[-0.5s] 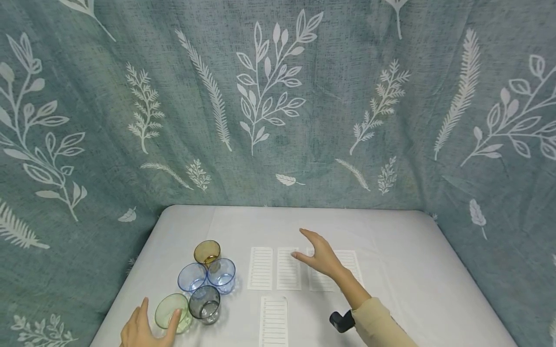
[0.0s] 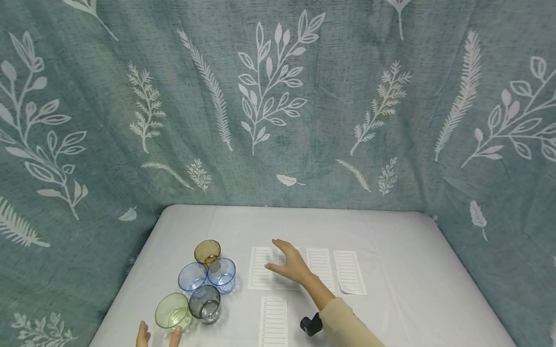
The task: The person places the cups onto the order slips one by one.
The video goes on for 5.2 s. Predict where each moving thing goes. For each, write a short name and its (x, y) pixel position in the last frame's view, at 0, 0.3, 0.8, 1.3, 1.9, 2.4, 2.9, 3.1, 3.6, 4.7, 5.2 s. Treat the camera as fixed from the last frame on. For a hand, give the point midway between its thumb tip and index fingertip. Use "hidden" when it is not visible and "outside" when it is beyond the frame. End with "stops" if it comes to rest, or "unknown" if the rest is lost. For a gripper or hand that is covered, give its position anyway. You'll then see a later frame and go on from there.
right hand: (276, 250) (267, 260) (260, 270) (260, 271) (265, 269) (266, 274) (268, 269) (270, 271) (271, 272) (272, 269) (273, 268)

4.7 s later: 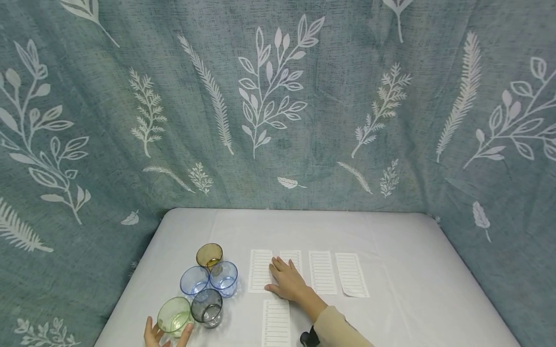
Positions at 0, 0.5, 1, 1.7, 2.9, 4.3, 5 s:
green glass cup: (175, 316) (175, 316) (175, 316) (174, 316) (165, 297) (225, 249) (252, 256)
left hand: (178, 316) (179, 314) (181, 312) (183, 312) (174, 291) (234, 247) (259, 253)

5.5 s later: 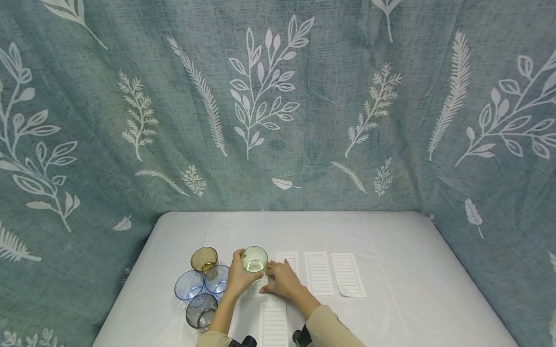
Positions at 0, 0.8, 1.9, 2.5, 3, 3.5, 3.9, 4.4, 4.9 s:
left hand: (261, 258) (260, 261) (260, 259) (235, 263) (209, 280) (206, 288) (206, 294) (210, 299) (215, 299)
right hand: (269, 277) (270, 278) (269, 277) (274, 270) (299, 267) (298, 274) stops

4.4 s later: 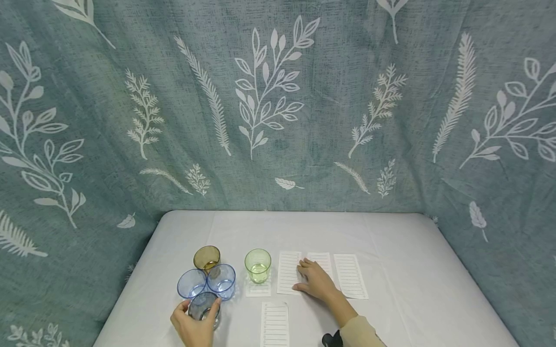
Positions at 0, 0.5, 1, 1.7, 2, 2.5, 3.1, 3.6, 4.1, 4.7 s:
dark gray glass cup: (205, 310) (206, 310) (205, 311) (205, 311) (204, 311) (204, 309) (208, 300) (225, 281) (249, 268) (272, 263)
left hand: (212, 296) (217, 297) (223, 299) (216, 304) (212, 308) (212, 306) (217, 298) (234, 278) (256, 266) (278, 260)

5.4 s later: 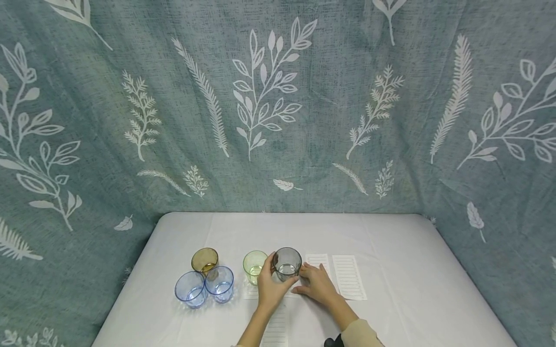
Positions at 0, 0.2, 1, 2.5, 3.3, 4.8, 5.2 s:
right hand: (301, 276) (301, 276) (301, 276) (300, 275) (301, 276) (305, 272) (316, 270)

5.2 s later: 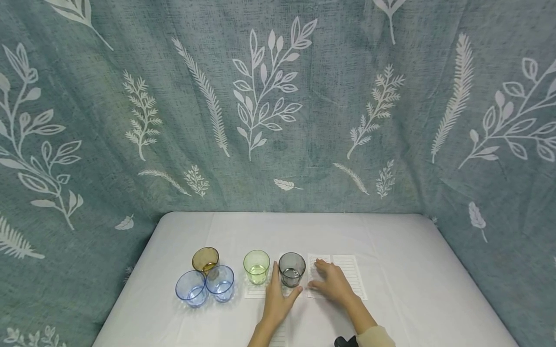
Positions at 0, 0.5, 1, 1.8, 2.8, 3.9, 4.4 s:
left hand: (294, 269) (282, 269) (217, 272) (192, 279) (200, 279) stops
right hand: (317, 269) (330, 271) (329, 277) (329, 279) (328, 280) (327, 280) (327, 284)

